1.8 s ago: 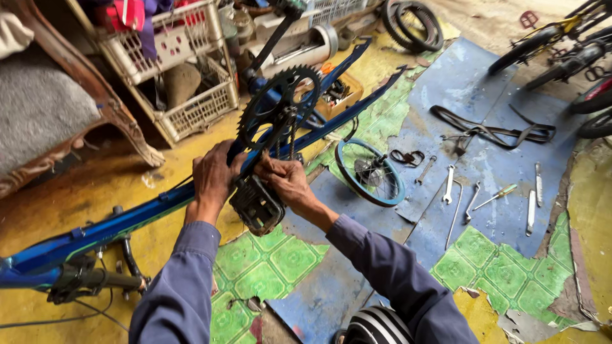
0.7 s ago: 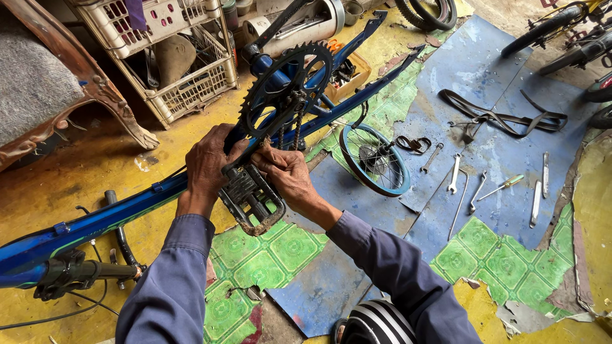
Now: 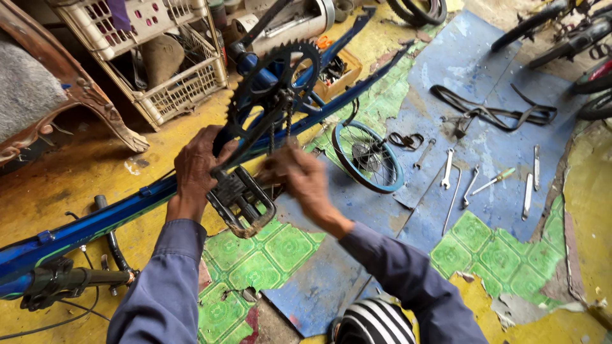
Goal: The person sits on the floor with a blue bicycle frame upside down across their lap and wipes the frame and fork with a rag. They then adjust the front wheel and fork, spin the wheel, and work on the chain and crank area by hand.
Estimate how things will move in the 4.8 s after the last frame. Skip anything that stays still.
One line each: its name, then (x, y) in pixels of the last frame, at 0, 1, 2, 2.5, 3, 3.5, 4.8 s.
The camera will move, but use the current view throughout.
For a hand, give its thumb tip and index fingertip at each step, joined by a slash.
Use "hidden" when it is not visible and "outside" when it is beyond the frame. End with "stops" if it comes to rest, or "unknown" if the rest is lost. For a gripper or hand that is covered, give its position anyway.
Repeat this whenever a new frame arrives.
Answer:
brown rag: (273, 170) (320, 98) (309, 128) (285, 145) (256, 205) (249, 170) (126, 206)
blue bicycle frame: (164, 189) (168, 186) (164, 189) (161, 190) (160, 189) (163, 188) (192, 175)
left hand: (236, 140)/(225, 130) (234, 139)/(223, 131) (236, 140)/(221, 136) (234, 141)/(220, 136) (236, 140)/(224, 131) (237, 140)/(225, 130) (59, 259)/(80, 246)
right hand: (289, 152)/(279, 165) (342, 111)/(322, 99) (311, 135)/(311, 130) (286, 149)/(285, 144) (270, 192)/(274, 181) (244, 173)/(247, 166) (144, 211)/(120, 203)

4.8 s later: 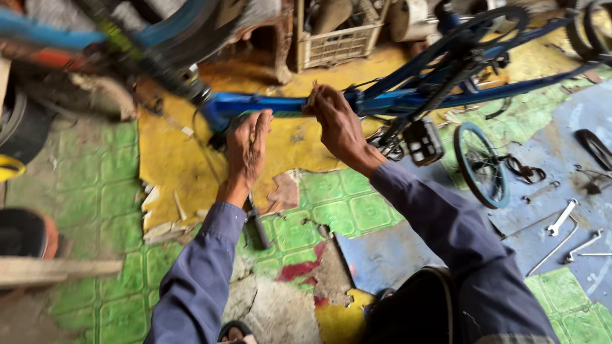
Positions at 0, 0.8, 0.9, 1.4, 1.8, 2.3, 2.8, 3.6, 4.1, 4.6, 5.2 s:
brown rag: (312, 100) (240, 145) (238, 149) (240, 162) (250, 177) (248, 200) (239, 145) (227, 135) (222, 141) (196, 144) (199, 85)
left hand: (266, 115)/(269, 116) (202, 134)/(224, 142) (200, 135)/(216, 145) (210, 135)/(202, 156) (214, 133)/(200, 154) (218, 142)/(202, 164) (210, 149)/(204, 154) (210, 153)/(206, 154) (217, 161)/(210, 162) (187, 132)/(195, 132) (177, 76)/(191, 79)
right hand: (318, 111)/(311, 96) (241, 146)/(244, 140) (237, 146)/(239, 143) (239, 162)/(241, 156) (244, 174)/(249, 175) (245, 203)/(240, 200) (248, 149)/(246, 146) (226, 135)/(232, 140) (225, 159)/(218, 148) (213, 158)/(199, 133) (256, 93)/(261, 96)

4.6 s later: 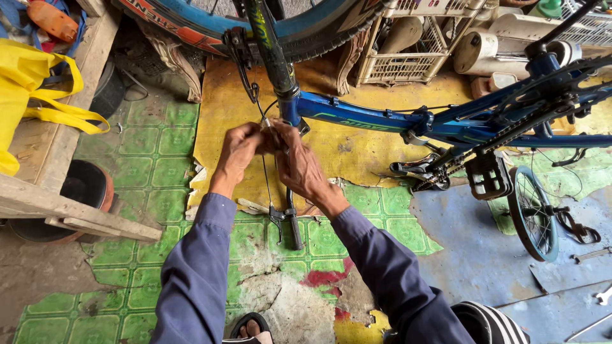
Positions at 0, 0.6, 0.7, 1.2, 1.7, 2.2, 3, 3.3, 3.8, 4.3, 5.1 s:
brown rag: (270, 137) (282, 83) (285, 86) (274, 111) (278, 104) (268, 108) (236, 71) (246, 95) (240, 97) (299, 105) (289, 26)
large blue-rimmed wheel with orange-marked tire: (251, 19) (251, 19) (251, 19) (251, 19) (251, 19) (251, 19) (251, 19) (251, 19) (251, 19) (251, 19) outside
left hand: (263, 124)/(269, 126) (266, 72)/(277, 77) (274, 79)/(287, 79) (256, 108)/(272, 106) (285, 106)/(286, 106) (276, 110)/(268, 99) (249, 80)/(232, 67) (255, 101)/(244, 95) (246, 102)/(235, 95) (293, 111)/(287, 102) (178, 12)/(161, 8)
right hand: (284, 153)/(279, 128) (337, 100)/(338, 103) (337, 100)/(338, 104) (337, 100)/(339, 105) (336, 100)/(339, 106) (336, 101)/(339, 104) (336, 100)/(339, 105) (336, 100)/(339, 104) (335, 100)/(339, 104) (327, 127)/(330, 101) (291, 53)/(285, 16)

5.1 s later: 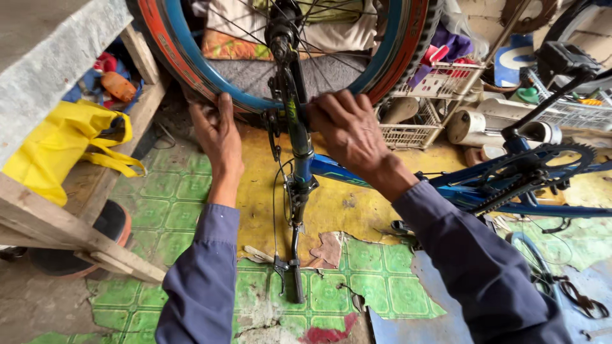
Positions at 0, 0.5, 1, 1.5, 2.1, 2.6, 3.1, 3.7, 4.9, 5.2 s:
brown rag: (312, 113) (342, 99) (307, 111) (335, 100) (308, 114) (328, 104) (324, 105) (307, 112) (326, 103) (359, 79)
left hand: (226, 96)/(211, 91) (241, 102)/(217, 90) (258, 111)/(249, 105) (238, 103)/(229, 95) (258, 117)/(253, 108) (240, 109)/(237, 104) (226, 111)/(206, 111) (254, 120)/(242, 109) (230, 102)/(220, 94) (221, 99)/(206, 88)
right hand: (312, 131)/(309, 106) (337, 109)/(340, 94) (308, 128)/(301, 113) (335, 105)/(332, 95) (306, 122)/(302, 112) (328, 109)/(329, 102) (317, 120)/(323, 101) (308, 126)/(305, 107) (319, 118)/(322, 100) (362, 85)/(361, 79)

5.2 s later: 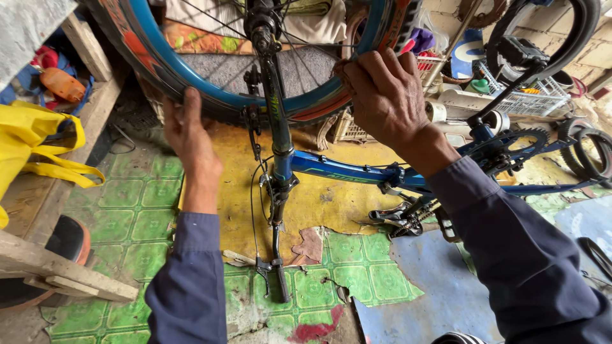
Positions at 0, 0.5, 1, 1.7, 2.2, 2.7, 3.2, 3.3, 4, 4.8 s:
brown rag: (341, 71) (290, 107) (330, 81) (297, 108) (289, 64) (311, 23) (334, 55) (319, 74) (327, 56) (294, 95)
left hand: (192, 95)/(172, 84) (235, 114)/(223, 101) (222, 109)/(209, 96) (210, 106)/(205, 102) (208, 104)/(201, 96) (208, 105)/(197, 93) (198, 104)/(177, 90) (208, 103)/(198, 104) (197, 101)/(188, 91) (219, 110)/(200, 99)
right hand: (345, 77)/(343, 71) (289, 120)/(289, 105) (333, 84)/(332, 78) (303, 115)/(298, 104) (290, 75)/(287, 58) (308, 43)/(306, 27) (332, 61)/(333, 52) (318, 79)/(317, 67) (324, 69)/(321, 54) (292, 90)/(288, 79)

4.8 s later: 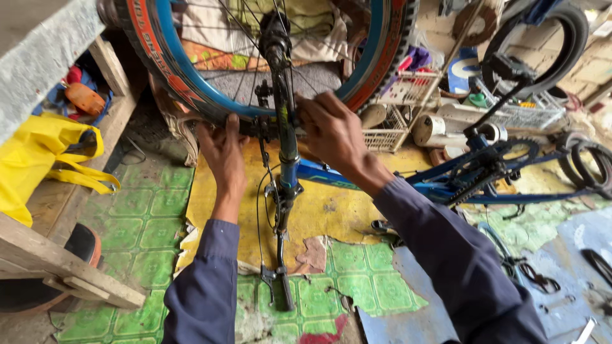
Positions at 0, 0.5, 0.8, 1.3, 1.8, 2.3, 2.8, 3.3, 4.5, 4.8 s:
brown rag: (301, 107) (323, 63) (313, 106) (309, 72) (309, 96) (315, 62) (317, 66) (326, 85) (303, 37) (307, 59)
left hand: (232, 121)/(214, 112) (194, 109)/(178, 96) (211, 111)/(205, 107) (204, 111)/(191, 100) (234, 119)/(192, 103) (230, 120)/(188, 108) (226, 117)/(186, 105) (211, 113)/(171, 97) (233, 120)/(187, 111) (218, 116)/(173, 100)
right hand: (300, 103)/(296, 93) (325, 68)/(324, 57) (318, 109)/(316, 104) (314, 80)/(312, 67) (315, 108)/(316, 94) (320, 62)/(319, 50) (323, 69)/(319, 57) (329, 85)/(333, 77) (307, 48)/(307, 35) (310, 71)/(312, 59)

